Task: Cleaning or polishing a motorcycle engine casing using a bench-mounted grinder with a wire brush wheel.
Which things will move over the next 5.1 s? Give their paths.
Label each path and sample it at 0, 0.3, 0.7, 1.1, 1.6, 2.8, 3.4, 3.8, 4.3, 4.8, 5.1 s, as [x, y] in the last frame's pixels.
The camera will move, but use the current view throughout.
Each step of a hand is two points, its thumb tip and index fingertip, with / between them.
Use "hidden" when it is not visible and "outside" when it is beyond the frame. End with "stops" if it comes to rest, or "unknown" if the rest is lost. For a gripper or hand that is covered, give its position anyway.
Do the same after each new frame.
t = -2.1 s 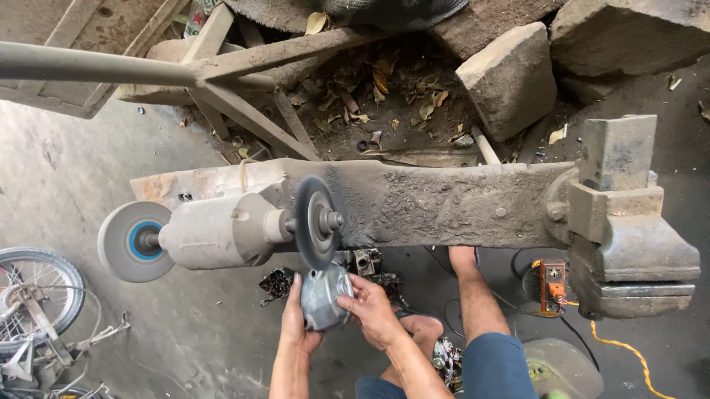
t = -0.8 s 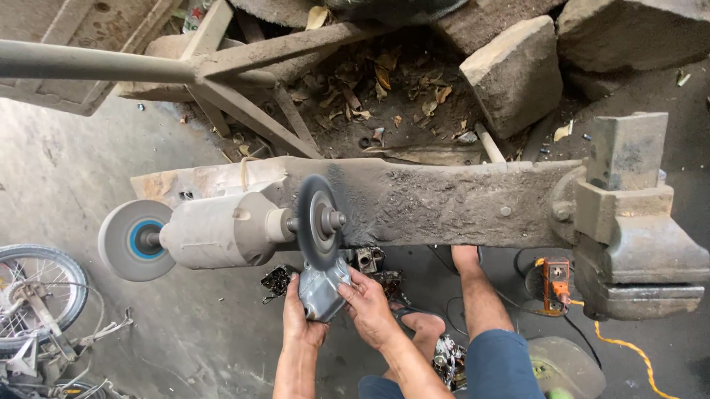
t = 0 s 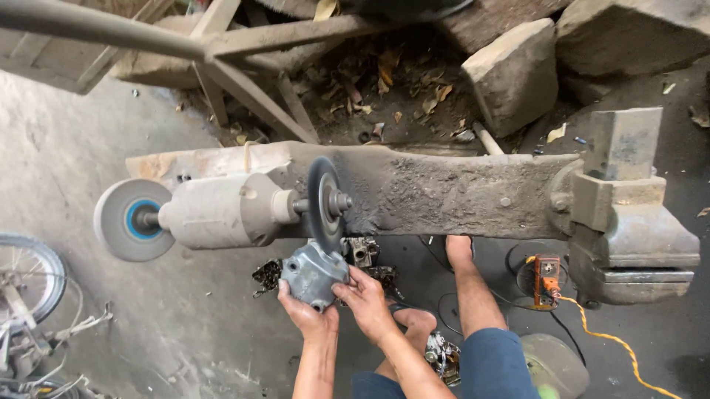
small grey metal valve cover: [314, 276] [319, 281] [325, 286] [323, 283] [386, 284] [408, 305] stops
large silver-white engine casing: hidden hidden hidden hidden [318, 215] [324, 197] [312, 197] [344, 348] [485, 370] [503, 340] [503, 305]
left hand: [282, 283]/[297, 265] [288, 292]/[298, 274] [294, 271]/[310, 267] [281, 282]/[300, 276] [362, 316]/[347, 309] [319, 293]/[307, 285] [373, 352]/[368, 339] outside/[333, 356] [445, 395]/[437, 386] [462, 339]/[459, 340] [441, 300]/[459, 291]
right hand: [337, 292]/[334, 267] [338, 287]/[337, 259] [341, 293]/[340, 269] [335, 290]/[335, 268] [405, 277]/[404, 270] [344, 221]/[316, 222] [354, 216]/[304, 183] [408, 347]/[393, 314] [547, 309]/[533, 293] [547, 294]/[525, 271] [544, 269]/[520, 269]

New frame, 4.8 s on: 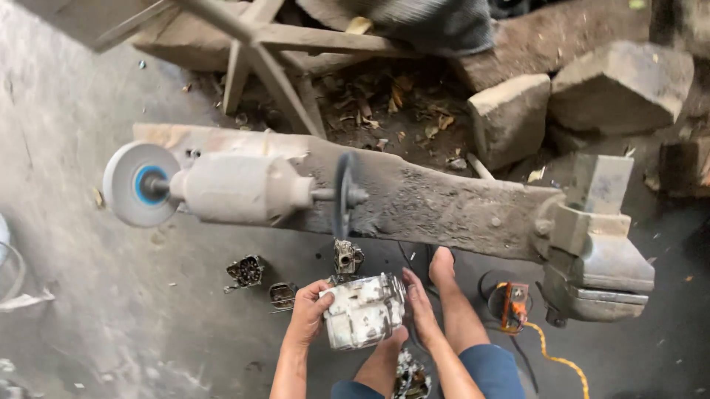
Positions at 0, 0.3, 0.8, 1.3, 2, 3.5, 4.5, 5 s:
large silver-white engine casing: [363, 311] [376, 287] [380, 250] [383, 233] [384, 215] [352, 207] [340, 205] [352, 211]
left hand: [332, 297]/[329, 298] [334, 257]/[349, 260] [354, 207]/[362, 216] [357, 186]/[361, 188] [380, 159]/[376, 176] [332, 150]/[333, 162] [320, 156]/[325, 169] [336, 152]/[341, 164]
right hand: [411, 291]/[403, 272] [417, 276]/[399, 272] [421, 256]/[394, 257] [426, 239]/[395, 239] [414, 235]/[380, 229] [394, 220]/[364, 224] [390, 210]/[370, 229] [387, 226]/[363, 239]

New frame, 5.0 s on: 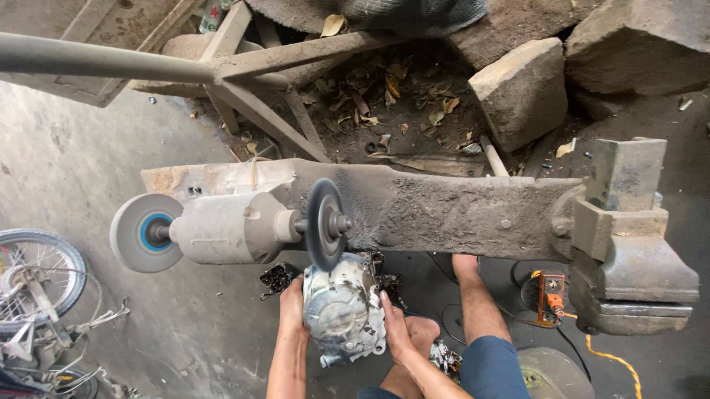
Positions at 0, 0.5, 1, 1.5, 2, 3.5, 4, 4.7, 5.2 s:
large silver-white engine casing: [343, 308] [321, 308] [324, 316] [321, 313] [318, 309] [324, 317] [343, 319] [333, 316] [341, 320]
left hand: [299, 278]/[313, 278] [279, 290]/[292, 283] [282, 304]/[295, 297] [282, 301]/[295, 294] [276, 303]/[289, 296] [274, 339]/[293, 325] [295, 312]/[318, 309] [280, 318]/[308, 319] [276, 318]/[295, 298]
right hand: [386, 297]/[373, 317] [364, 286]/[370, 311] [365, 289]/[372, 311] [361, 279]/[374, 304] [363, 277]/[369, 297] [366, 287]/[354, 295] [379, 302]/[365, 308] [372, 307]/[363, 303] [387, 299]/[374, 284]

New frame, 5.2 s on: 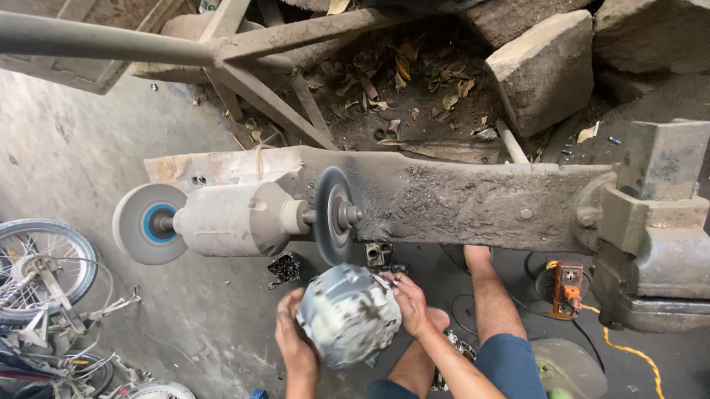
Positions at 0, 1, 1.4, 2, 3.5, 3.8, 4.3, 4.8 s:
large silver-white engine casing: [348, 315] [357, 297] [353, 301] [343, 301] [346, 295] [353, 291] [330, 305] [322, 305]
left hand: [281, 315]/[302, 292] [306, 281]/[317, 275] [304, 286]/[317, 280] [298, 289]/[310, 282] [297, 279]/[309, 274] [304, 275]/[315, 270] [283, 296]/[296, 286] [277, 297]/[291, 288]
right hand: [397, 293]/[383, 278] [420, 281]/[420, 271] [409, 279]/[402, 278] [396, 279]/[390, 274] [406, 276]/[400, 269] [410, 274]/[402, 268] [378, 278]/[374, 276] [369, 272]/[363, 273]

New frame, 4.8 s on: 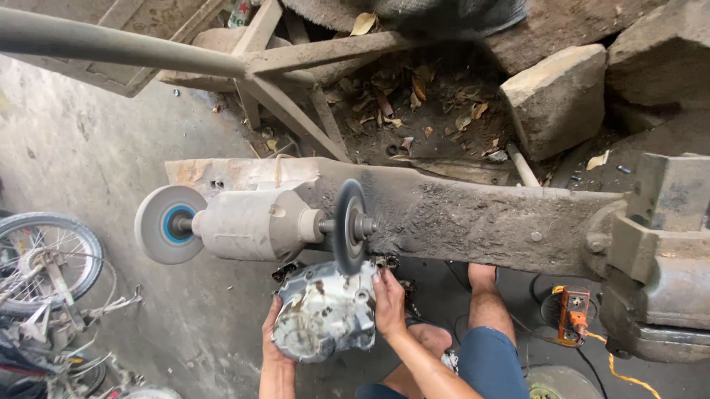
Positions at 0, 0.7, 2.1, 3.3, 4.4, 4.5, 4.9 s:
large silver-white engine casing: [326, 310] [325, 308] [338, 304] [341, 322] [351, 310] [352, 311] [341, 313]
left hand: [281, 300]/[295, 292] [279, 294]/[295, 289] [313, 280]/[292, 288] [302, 310]/[299, 313] [322, 268]/[325, 284] [323, 267]/[327, 280] [306, 276]/[318, 288]
right hand: [375, 280]/[369, 281] [381, 277]/[371, 275] [377, 281]/[351, 286] [389, 284]/[360, 286] [380, 285]/[348, 300] stops

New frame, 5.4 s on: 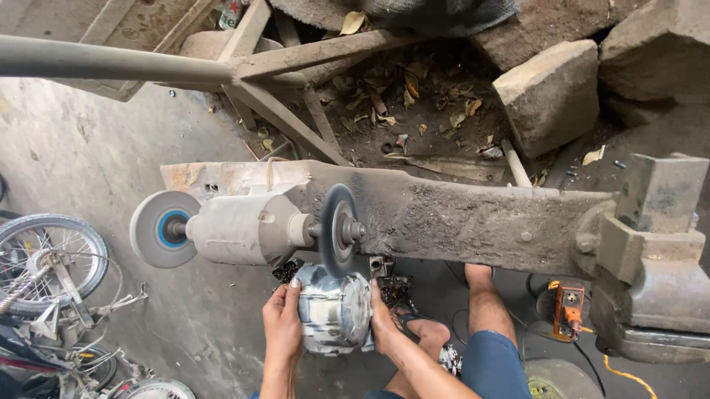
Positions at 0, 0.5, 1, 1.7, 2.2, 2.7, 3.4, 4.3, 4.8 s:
large silver-white engine casing: [333, 309] [329, 308] [340, 312] [332, 310] [334, 304] [350, 317] [334, 300] [342, 308] [340, 319]
left hand: [296, 284]/[308, 294] [288, 285]/[296, 298] [290, 281]/[302, 287] [284, 285]/[302, 283] [288, 277]/[302, 277] [309, 277]/[322, 283] [289, 284]/[304, 278] [291, 296]/[314, 286] [285, 333]/[304, 315]
right hand: [376, 281]/[357, 290] [376, 277]/[366, 289] [382, 284]/[370, 300] [384, 298]/[369, 309] [386, 293]/[368, 307] [401, 328]/[376, 336] [378, 296]/[388, 283] [365, 313]/[393, 287] [392, 300]/[379, 282]

